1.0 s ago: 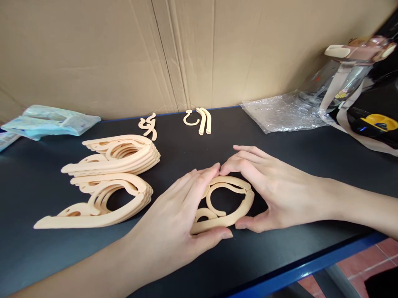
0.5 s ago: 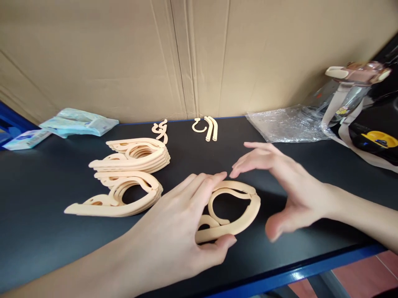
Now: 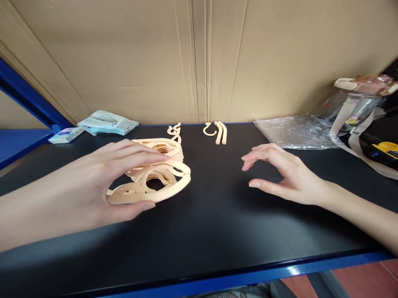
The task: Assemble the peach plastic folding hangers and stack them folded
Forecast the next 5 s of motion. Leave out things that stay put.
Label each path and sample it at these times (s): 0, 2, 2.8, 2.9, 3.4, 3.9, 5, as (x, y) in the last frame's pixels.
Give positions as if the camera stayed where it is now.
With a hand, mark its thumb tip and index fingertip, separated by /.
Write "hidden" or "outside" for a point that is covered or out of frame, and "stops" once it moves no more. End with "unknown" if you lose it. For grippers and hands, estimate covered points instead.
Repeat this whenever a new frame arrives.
folded peach plastic hanger: (152, 182) hidden hidden hidden (141, 183) stops
short notched peach hanger tip: (173, 132) (173, 132) (173, 132) (173, 132) (173, 132) (173, 132) (209, 169)
short notched peach hanger tip: (178, 132) (178, 132) (178, 132) (178, 132) (178, 132) (178, 132) (222, 162)
right hand: (248, 183)/(244, 164) (247, 185)/(237, 174) (247, 185)/(239, 175) (247, 185)/(239, 175) (247, 186)/(238, 174) (215, 159)/(210, 155) (248, 179)/(227, 181)

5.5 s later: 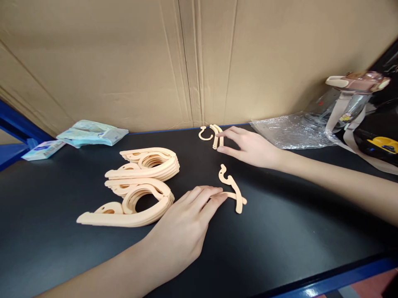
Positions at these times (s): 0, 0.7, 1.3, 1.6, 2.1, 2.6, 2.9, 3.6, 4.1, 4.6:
peach hanger hook: (204, 135) (224, 171) (231, 180) (233, 181) (234, 183) (234, 194) (236, 194) (238, 175) (248, 143) (247, 150)
long peach hanger arm: (216, 135) (225, 157) (237, 160) (238, 164) (243, 166) (243, 166) (243, 166) (233, 166) (233, 166) (245, 165)
long peach hanger arm: (221, 134) (225, 149) (234, 155) (239, 160) (243, 161) (243, 161) (242, 161) (234, 161) (234, 161) (243, 161)
short notched peach hanger tip: (228, 195) (239, 208) (232, 217) (232, 216) (232, 217) (232, 217) (232, 217) (234, 217) (229, 216) (229, 186)
short notched peach hanger tip: (233, 185) (246, 204) (243, 212) (245, 215) stops
left hand: (198, 214)/(228, 198) (215, 217)/(241, 197) (225, 213)/(230, 208) (223, 213)/(233, 208) (232, 228)/(240, 200) (234, 230)/(240, 207) (234, 230)/(240, 205) (223, 215)/(218, 233) (236, 238)/(233, 239) (237, 237)/(242, 208)
right hand: (219, 149)/(215, 141) (243, 168)/(232, 170) (246, 161)/(239, 158) (248, 164)/(239, 161) (250, 167)/(239, 158) (245, 168)/(237, 160) (243, 168)/(235, 159) (249, 173)/(245, 174) (264, 149)/(244, 153) (246, 165)/(245, 164)

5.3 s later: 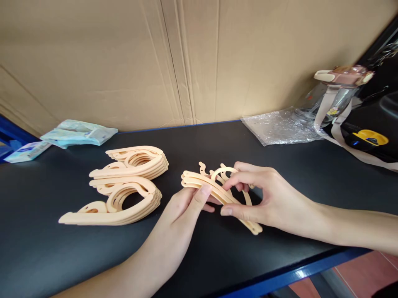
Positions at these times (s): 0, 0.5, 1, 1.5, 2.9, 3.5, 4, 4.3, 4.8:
peach hanger hook: (227, 172) (236, 148) (236, 146) (236, 153) (233, 192) (237, 158) (236, 157) (227, 174) (236, 153)
long peach hanger arm: (216, 195) (203, 197) (207, 182) (224, 191) (219, 187) (222, 189) (223, 191) (223, 189) (219, 184)
long peach hanger arm: (220, 190) (205, 225) (208, 223) stops
left hand: (212, 184)/(221, 199) (218, 173)/(221, 186) (210, 179)/(215, 188) (221, 198)/(214, 211) (220, 189)/(223, 194) (218, 188)/(224, 200) (219, 191)/(226, 201) (222, 187)/(224, 197) (217, 185)/(218, 201)
right hand: (220, 209)/(223, 200) (245, 152)/(232, 160) (234, 160)/(232, 157) (235, 170)/(226, 153) (227, 197)/(221, 181) (235, 171)/(226, 156) (234, 175)/(226, 162) (224, 195)/(215, 179) (233, 167)/(224, 154)

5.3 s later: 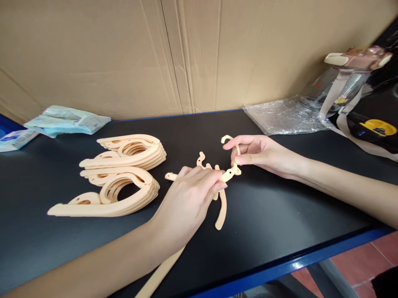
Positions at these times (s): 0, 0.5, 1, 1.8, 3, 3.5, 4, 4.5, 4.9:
peach hanger hook: (235, 146) (235, 146) (211, 128) (197, 142) (204, 163) (207, 166) (208, 167) (204, 160) (208, 130)
long peach hanger arm: (224, 177) (222, 178) (212, 172) (191, 201) (191, 229) (189, 233) (192, 232) (198, 215) (203, 186)
long peach hanger arm: (164, 268) (164, 268) (159, 278) (261, 163) (237, 189) (238, 188) (238, 193) (237, 186) (246, 151)
left hand: (221, 179)/(222, 192) (217, 180)/(220, 191) (220, 170)/(227, 162) (214, 181)/(211, 169) (221, 183)/(227, 187) (223, 188)/(232, 195) (226, 195)/(229, 203) (219, 186)/(229, 193) (212, 189)/(217, 177)
right hand: (234, 162)/(225, 151) (230, 164)/(224, 152) (212, 272)/(196, 255) (245, 172)/(238, 180) (240, 197)/(230, 187) (240, 191)/(237, 184) (240, 197)/(238, 189) (238, 192)/(238, 184) (239, 158)/(243, 155)

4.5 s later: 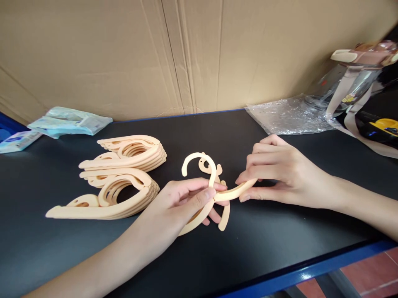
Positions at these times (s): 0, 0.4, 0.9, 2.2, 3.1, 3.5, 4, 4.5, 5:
peach hanger hook: (205, 161) (210, 131) (217, 132) (223, 161) (231, 149) stops
long peach hanger arm: (198, 219) (204, 188) (209, 181) (242, 196) (250, 191) (249, 191) (248, 191) (248, 193) (248, 201)
long peach hanger arm: (239, 190) (249, 153) (248, 151) (226, 155) (233, 143) (235, 143) stops
short notched peach hanger tip: (226, 208) (226, 208) (226, 208) (226, 208) (214, 202) (219, 208) (223, 226) (228, 224) (213, 217)
left hand: (221, 189)/(231, 197) (213, 192)/(218, 179) (210, 186)/(219, 176) (219, 210)/(238, 202) (219, 212)/(217, 187) (210, 200)/(217, 190) (214, 218)/(231, 214) (225, 216)/(221, 221) (225, 217)/(211, 224)
right hand: (240, 196)/(241, 187) (242, 160)/(245, 156) (243, 159)/(236, 144) (242, 162)/(233, 152) (253, 208)/(242, 201) (250, 206)/(240, 202) (250, 205)/(239, 202) (251, 210)/(237, 205) (251, 223)/(237, 217)

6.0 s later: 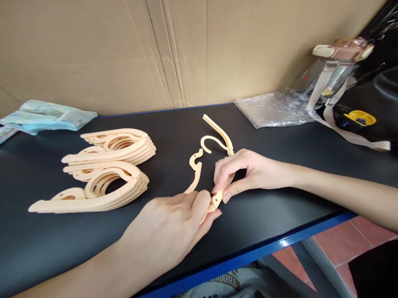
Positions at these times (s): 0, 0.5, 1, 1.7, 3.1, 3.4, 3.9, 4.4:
peach hanger hook: (210, 140) (210, 142) (208, 144) (209, 146) (209, 150) (208, 150) (209, 154) (218, 144)
long peach hanger arm: (226, 182) (227, 183) (226, 182) (228, 181) (226, 183) (226, 182) (227, 183) (238, 184)
short notched peach hanger tip: (207, 211) (206, 210) (206, 209) (204, 206) (207, 202) (208, 204) (211, 208) hidden
left hand: (220, 209)/(202, 216) (219, 206)/(202, 211) (216, 204)/(200, 211) (209, 207)/(201, 208) (204, 212)/(202, 212) (204, 207)/(200, 215) (206, 206)/(202, 214) (200, 200)/(210, 197)
right hand: (224, 204)/(218, 199) (225, 206)/(219, 200) (224, 206)/(222, 198) (223, 206)/(224, 194) (220, 208)/(221, 197) (220, 207)/(221, 196) (221, 205)/(223, 197) (220, 160)/(222, 162)

